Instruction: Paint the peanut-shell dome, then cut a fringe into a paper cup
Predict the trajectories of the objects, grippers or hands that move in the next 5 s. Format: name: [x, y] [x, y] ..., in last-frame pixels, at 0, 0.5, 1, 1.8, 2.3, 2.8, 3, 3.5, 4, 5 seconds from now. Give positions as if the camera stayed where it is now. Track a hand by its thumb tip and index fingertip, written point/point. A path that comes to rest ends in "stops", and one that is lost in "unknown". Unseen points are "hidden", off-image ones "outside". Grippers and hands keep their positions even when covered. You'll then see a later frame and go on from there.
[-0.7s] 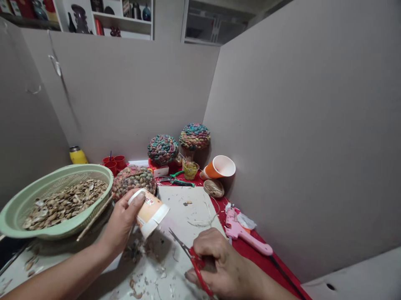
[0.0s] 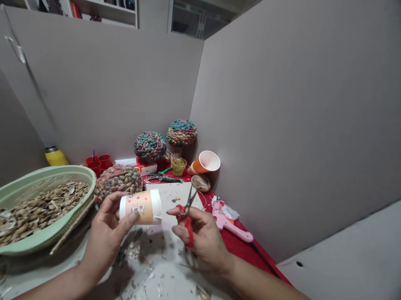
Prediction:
white and peach printed paper cup: [141, 208] [145, 211] [147, 213] [148, 214] [144, 211] [143, 216] [145, 219] [151, 213] [142, 211] [137, 205]
red-handled scissors: [187, 213] [184, 213] [186, 217] [182, 236] [189, 223] [180, 205] [183, 208] [188, 215] [186, 213] [168, 245]
left hand: [139, 208]/[125, 197] [145, 219]/[128, 204] [146, 220]/[129, 205] [148, 223]/[134, 204] [141, 218]/[131, 204] [134, 209]/[133, 199] [137, 207]/[137, 198] [146, 211]/[142, 197] [135, 200]/[134, 192] [127, 194]/[129, 186]
right hand: [167, 228]/[166, 217] [163, 220]/[166, 220] [168, 220]/[172, 227] [171, 228]/[168, 229] [177, 217]/[178, 223] [165, 209]/[174, 219] [167, 214]/[176, 223] [171, 224]/[181, 234] [171, 219]/[179, 228] [163, 274]/[180, 269]

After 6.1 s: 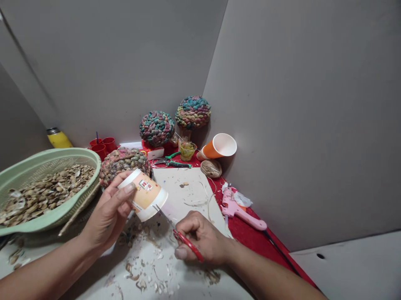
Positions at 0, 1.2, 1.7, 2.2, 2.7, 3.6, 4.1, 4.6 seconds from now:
left hand: [136, 183]/[136, 175] [137, 184]/[135, 175] [135, 183]/[136, 174] [136, 184]/[137, 172] [140, 188]/[140, 175] [138, 185]/[136, 169] [137, 186]/[135, 166] [137, 187]/[137, 165]
right hand: [168, 261]/[195, 251] [172, 264]/[197, 247] [173, 264]/[198, 246] [171, 271]/[196, 252] [171, 271]/[195, 251] [172, 272]/[196, 251] [174, 267]/[200, 249] [176, 270]/[200, 252]

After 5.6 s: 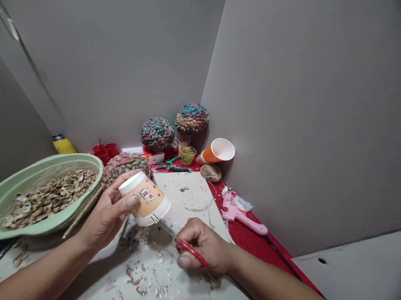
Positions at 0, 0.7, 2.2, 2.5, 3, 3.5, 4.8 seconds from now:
white and peach printed paper cup: [145, 197] [141, 200] [144, 205] [143, 206] [143, 200] [144, 198] [147, 199]
red-handled scissors: [179, 242] [178, 250] [184, 251] [184, 253] [198, 276] [192, 242] [185, 235]
left hand: [139, 194]/[138, 165] [137, 202]/[141, 169] [139, 206]/[146, 177] [137, 210]/[146, 177] [134, 200]/[140, 176] [132, 193]/[139, 176] [138, 195]/[141, 173]
right hand: [176, 274]/[200, 256] [179, 283]/[201, 265] [193, 279]/[199, 273] [194, 282]/[201, 274] outside/[206, 287] [197, 284]/[203, 263] [185, 271]/[200, 256]

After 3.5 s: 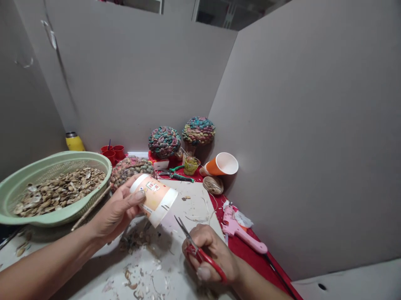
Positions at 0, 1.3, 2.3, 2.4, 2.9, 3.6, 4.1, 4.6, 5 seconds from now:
white and peach printed paper cup: [155, 199] [157, 201] [155, 202] [155, 201] [154, 203] [155, 206] stops
red-handled scissors: [195, 248] [190, 241] [187, 243] [187, 243] [186, 247] [185, 250] [185, 251] stops
left hand: [147, 193]/[150, 179] [151, 196]/[152, 176] [151, 198]/[151, 175] [151, 198]/[152, 175] [152, 199]/[153, 176] [153, 202]/[155, 179] [152, 203]/[156, 179] [154, 205]/[159, 181] [151, 202]/[156, 178]
right hand: [201, 287]/[204, 271] [190, 273]/[202, 264] [186, 273]/[201, 263] [186, 273]/[202, 264] [185, 278]/[204, 266] [184, 282]/[204, 268] [182, 285]/[203, 269] [180, 288]/[201, 270] [187, 296]/[201, 274]

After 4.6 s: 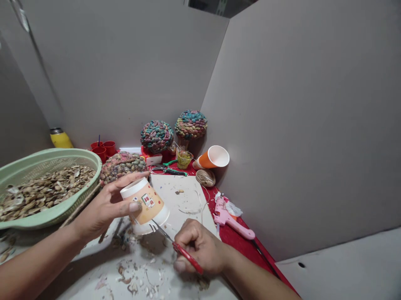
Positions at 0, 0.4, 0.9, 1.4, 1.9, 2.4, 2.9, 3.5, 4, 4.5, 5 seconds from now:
white and peach printed paper cup: [145, 205] [144, 203] [142, 197] [143, 198] [143, 198] [143, 201] [144, 202] [143, 201] [143, 197] [141, 199] [143, 201]
left hand: [142, 202]/[149, 176] [140, 199]/[146, 174] [136, 190]/[140, 167] [139, 192]/[143, 171] [138, 192]/[143, 170] [138, 196]/[143, 172] [140, 199]/[144, 172] [138, 202]/[144, 172] [139, 206]/[143, 173] [138, 210]/[142, 174] [141, 208]/[145, 175]
right hand: [171, 281]/[193, 261] [177, 289]/[192, 265] [178, 280]/[193, 260] [176, 275]/[194, 258] [175, 270]/[195, 257] [177, 274]/[197, 258] [178, 276]/[197, 258] [179, 279]/[197, 264] [181, 272]/[190, 270] [182, 273]/[194, 268] [188, 271]/[195, 269]

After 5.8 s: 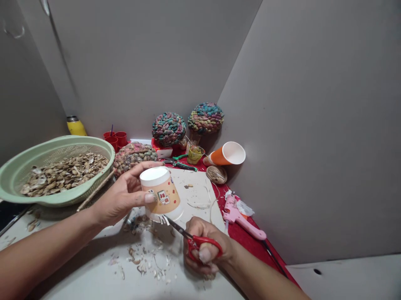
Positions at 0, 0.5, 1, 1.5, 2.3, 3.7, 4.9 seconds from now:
white and peach printed paper cup: [160, 193] [160, 193] [157, 188] [158, 183] [160, 185] [160, 185] [160, 188]
red-handled scissors: [192, 239] [189, 242] [190, 256] [190, 229] [190, 228] [189, 228] [186, 232]
left hand: [158, 198]/[162, 167] [158, 198]/[162, 168] [154, 182]/[158, 163] [153, 176]/[154, 162] [156, 179]/[155, 163] [156, 179]/[155, 163] [160, 184]/[159, 159]
right hand: [203, 263]/[205, 260] [197, 268]/[204, 261] outside/[213, 258] [187, 263]/[203, 250] [184, 254]/[207, 243] [183, 258]/[207, 245] [182, 265]/[207, 250]

